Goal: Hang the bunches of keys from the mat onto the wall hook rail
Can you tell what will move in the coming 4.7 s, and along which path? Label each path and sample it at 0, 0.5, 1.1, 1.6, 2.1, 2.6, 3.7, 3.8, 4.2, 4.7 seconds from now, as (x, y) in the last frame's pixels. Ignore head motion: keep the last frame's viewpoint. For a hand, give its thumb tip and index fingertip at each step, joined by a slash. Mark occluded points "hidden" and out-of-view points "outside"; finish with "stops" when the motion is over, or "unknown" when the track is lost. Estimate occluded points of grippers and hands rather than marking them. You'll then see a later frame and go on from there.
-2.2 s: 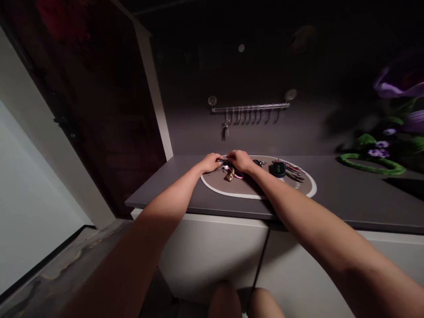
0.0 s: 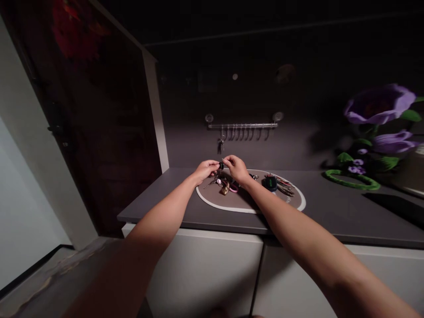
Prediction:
key bunch with black fob: (221, 167) (229, 151) (228, 140) stops
key bunch with pink loop: (228, 186) (228, 186) (228, 186) (228, 186) (228, 186) (228, 186) (228, 186) (223, 185) (220, 182) (219, 177)
left hand: (220, 166)/(221, 165) (217, 165)/(215, 172) (217, 165)/(216, 172) (217, 165)/(215, 172) (217, 164)/(216, 171) (216, 166)/(218, 169) (218, 176)/(218, 178) (218, 175)/(218, 177) (221, 172)/(218, 173) (215, 159)/(214, 161)
right hand: (224, 160)/(223, 162) (231, 143)/(232, 148) (231, 132)/(230, 134) (231, 137)/(230, 139) (230, 140)/(229, 139) (231, 141)/(230, 138) (223, 174)/(220, 174) (224, 174)/(220, 173) (224, 173)/(220, 172) (222, 171)/(217, 169)

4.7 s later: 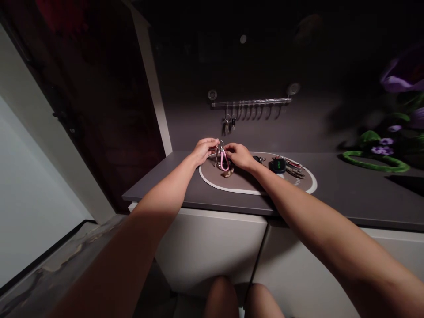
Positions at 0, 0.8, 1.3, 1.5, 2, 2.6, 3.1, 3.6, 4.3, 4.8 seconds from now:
key bunch with pink loop: (223, 158) (226, 153) (231, 149) (236, 145) (242, 129) (238, 124) (238, 128) (241, 127) (244, 129) (244, 129)
left hand: (220, 141)/(218, 143) (220, 134)/(219, 138) (223, 137)/(224, 139) (222, 139)/(225, 141) (223, 145)/(225, 152) (224, 146)/(226, 153) (223, 146)/(225, 153) (222, 145)/(224, 152) (225, 155)/(227, 156) (224, 159)/(227, 161)
right hand: (227, 153)/(221, 151) (225, 143)/(223, 144) (230, 139)/(228, 142) (236, 135)/(235, 138) (244, 117)/(244, 121) (242, 112)/(242, 115) (241, 115)/(241, 120) (243, 119)/(242, 123) (234, 149)/(233, 146) (231, 160)/(228, 160)

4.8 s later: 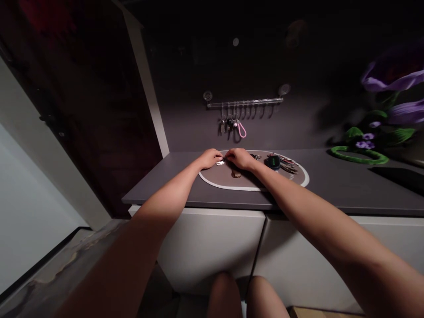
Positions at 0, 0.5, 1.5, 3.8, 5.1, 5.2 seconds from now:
small dark key bunch: (225, 160) (221, 158) (223, 151) hidden (238, 121) (238, 121)
left hand: (222, 158)/(225, 160) (220, 153)/(222, 156) (221, 145)/(222, 145) (225, 150)/(227, 155) (223, 154)/(225, 155) (224, 156)/(226, 156)
right hand: (228, 159)/(225, 159) (228, 157)/(224, 156) (227, 148)/(227, 150) unknown

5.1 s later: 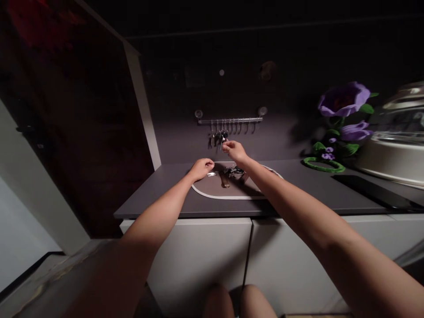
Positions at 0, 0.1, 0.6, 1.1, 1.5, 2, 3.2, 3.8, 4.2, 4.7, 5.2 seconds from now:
key bunch with brown strap: (224, 179) (224, 179) (224, 179) (223, 179) (221, 177) (220, 176) (223, 167) (232, 161) (234, 152) (233, 142) (232, 141)
left hand: (213, 166)/(215, 166) (213, 167)/(215, 167) (217, 174)/(218, 172) (214, 170)/(216, 173) (214, 165)/(215, 167) (216, 159)/(215, 158) (219, 160)/(217, 161) stops
right hand: (222, 149)/(221, 150) (222, 154)/(221, 155) (224, 168)/(221, 168) (223, 167)/(219, 167) (221, 166)/(218, 165) (215, 164)/(218, 165) (222, 153)/(224, 155) (231, 148)/(234, 150) (234, 140)/(236, 144) (232, 129)/(234, 132) (232, 127)/(234, 130)

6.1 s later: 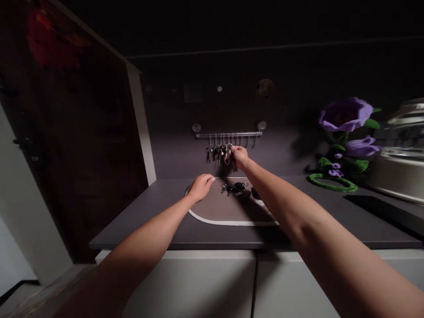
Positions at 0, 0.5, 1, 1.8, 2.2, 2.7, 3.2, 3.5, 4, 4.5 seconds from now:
small metal key bunch: (226, 188) (226, 188) (226, 188) (226, 188) (227, 189) (227, 186) (228, 182) (229, 183) (233, 179) (239, 161)
left hand: (214, 179)/(215, 185) (214, 182)/(215, 187) (215, 184)/(216, 186) (225, 185)/(222, 188) (225, 185)/(224, 186) (227, 178)/(227, 179) (227, 174)/(227, 175) (229, 173)/(227, 174) (230, 174)/(230, 176) (229, 178)/(231, 182)
right hand: (229, 146)/(232, 150) (230, 151)/(231, 151) (234, 158)/(234, 156) (234, 183)/(231, 182) (233, 184)/(230, 183) (231, 181)/(229, 179) (231, 176)/(229, 173) (231, 175)/(231, 175) (234, 172)/(235, 173) (236, 149)/(239, 153)

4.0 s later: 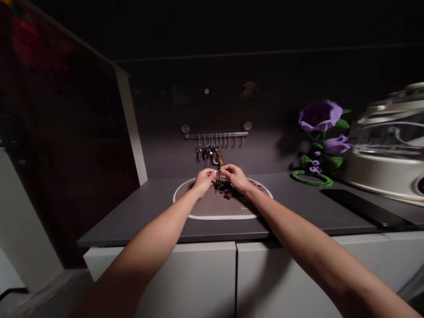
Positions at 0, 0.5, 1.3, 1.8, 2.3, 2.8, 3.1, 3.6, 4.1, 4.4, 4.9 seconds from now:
small metal key bunch: (219, 177) (225, 160) (221, 150) (222, 152) stops
left hand: (217, 172)/(218, 173) (217, 176)/(219, 180) (215, 175)/(217, 180) (214, 175)/(217, 179) (214, 176)/(216, 179) (214, 177)/(217, 178) (214, 179)/(216, 178) (214, 183)/(216, 180) (221, 188)/(220, 184) (219, 187)/(219, 186) (212, 180)/(214, 183)
right hand: (220, 170)/(222, 171) (222, 148)/(225, 152) (222, 142)/(223, 143) (223, 148)/(223, 148) (223, 151)/(223, 150) (222, 154)/(223, 151) (222, 159)/(222, 158) (226, 172)/(225, 170) (230, 181)/(225, 178) stops

